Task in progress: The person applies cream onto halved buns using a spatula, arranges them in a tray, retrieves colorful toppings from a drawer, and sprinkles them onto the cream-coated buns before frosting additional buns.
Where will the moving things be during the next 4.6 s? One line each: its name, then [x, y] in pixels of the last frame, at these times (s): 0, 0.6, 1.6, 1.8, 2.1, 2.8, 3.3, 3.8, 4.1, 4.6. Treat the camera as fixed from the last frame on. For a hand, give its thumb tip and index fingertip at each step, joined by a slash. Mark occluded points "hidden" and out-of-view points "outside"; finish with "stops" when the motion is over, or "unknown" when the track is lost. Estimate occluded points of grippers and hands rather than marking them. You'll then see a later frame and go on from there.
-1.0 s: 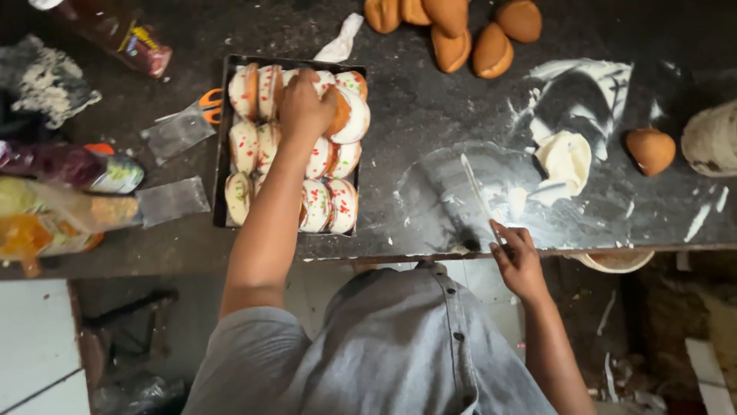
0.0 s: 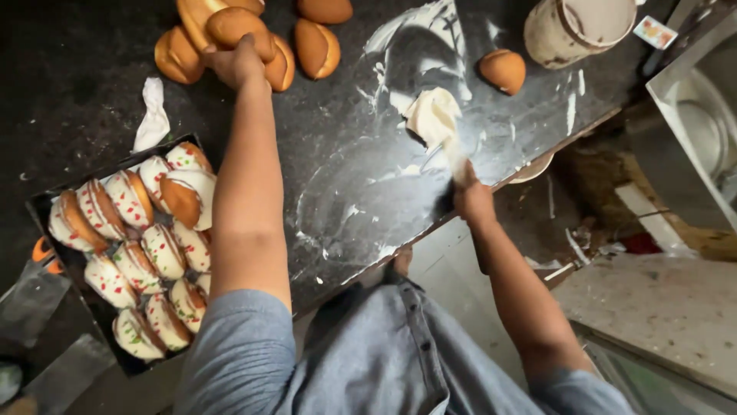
metal spatula with black handle: [457, 171] [506, 178] [506, 189] [468, 202] [468, 231] [465, 241] [456, 237] [459, 234] [470, 241] [471, 230]
golden-brown halved bun: [240, 32] [350, 236] [424, 261] [416, 265] [411, 285] [449, 333] [439, 385] [421, 371] [408, 333] [411, 288]
left hand: [245, 35]/[209, 42] [331, 233]/[322, 225] [386, 237]/[393, 220] [378, 238]/[387, 221] [382, 261]/[379, 228] [408, 271]/[427, 241] [402, 311]/[413, 276] [380, 290]/[390, 268] [365, 268]/[371, 243] [365, 249]/[366, 218]
right hand: [459, 185]/[468, 157] [524, 192]/[523, 183] [516, 204]/[509, 188] [484, 213]/[477, 199] [476, 231]/[462, 233] [482, 264]/[465, 245] [494, 260]/[473, 245] [489, 251]/[474, 239] [490, 248]/[485, 245] [494, 258]/[486, 238]

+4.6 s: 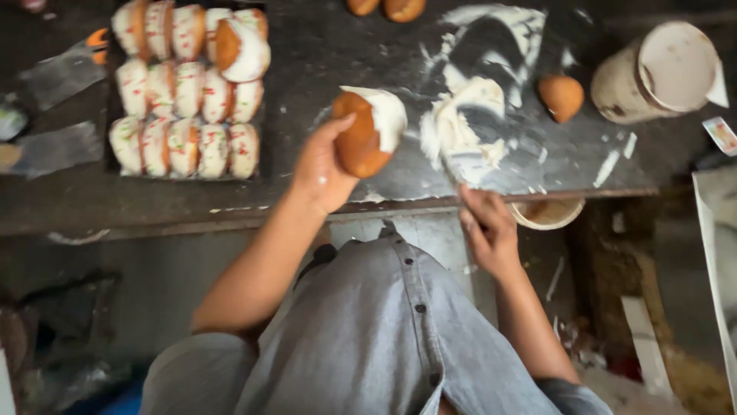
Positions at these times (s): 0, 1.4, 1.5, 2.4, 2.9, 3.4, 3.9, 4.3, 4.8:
metal spatula with black handle: [454, 175] [437, 177] [448, 174] [436, 178] [431, 177] [450, 170] [427, 159] [438, 179] [454, 192]
golden-brown halved bun: [367, 130] [356, 69] [359, 74] [352, 260] [348, 114] [391, 159] [389, 270] [391, 216] [386, 208]
left hand: [349, 118]/[365, 104] [359, 77]/[353, 55] [366, 85]/[349, 61] [332, 250]/[392, 243] [335, 113]/[349, 101] [380, 161]/[389, 132] [376, 264]/[426, 256] [388, 188]/[419, 191] [379, 179]/[419, 182]
right hand: [463, 215]/[463, 188] [443, 213]/[450, 188] [452, 207]/[460, 184] [450, 202]/[453, 183] [441, 209]/[445, 187] [456, 203]/[467, 181] [447, 201]/[456, 179] [432, 219]/[426, 203] [474, 228]/[445, 224]

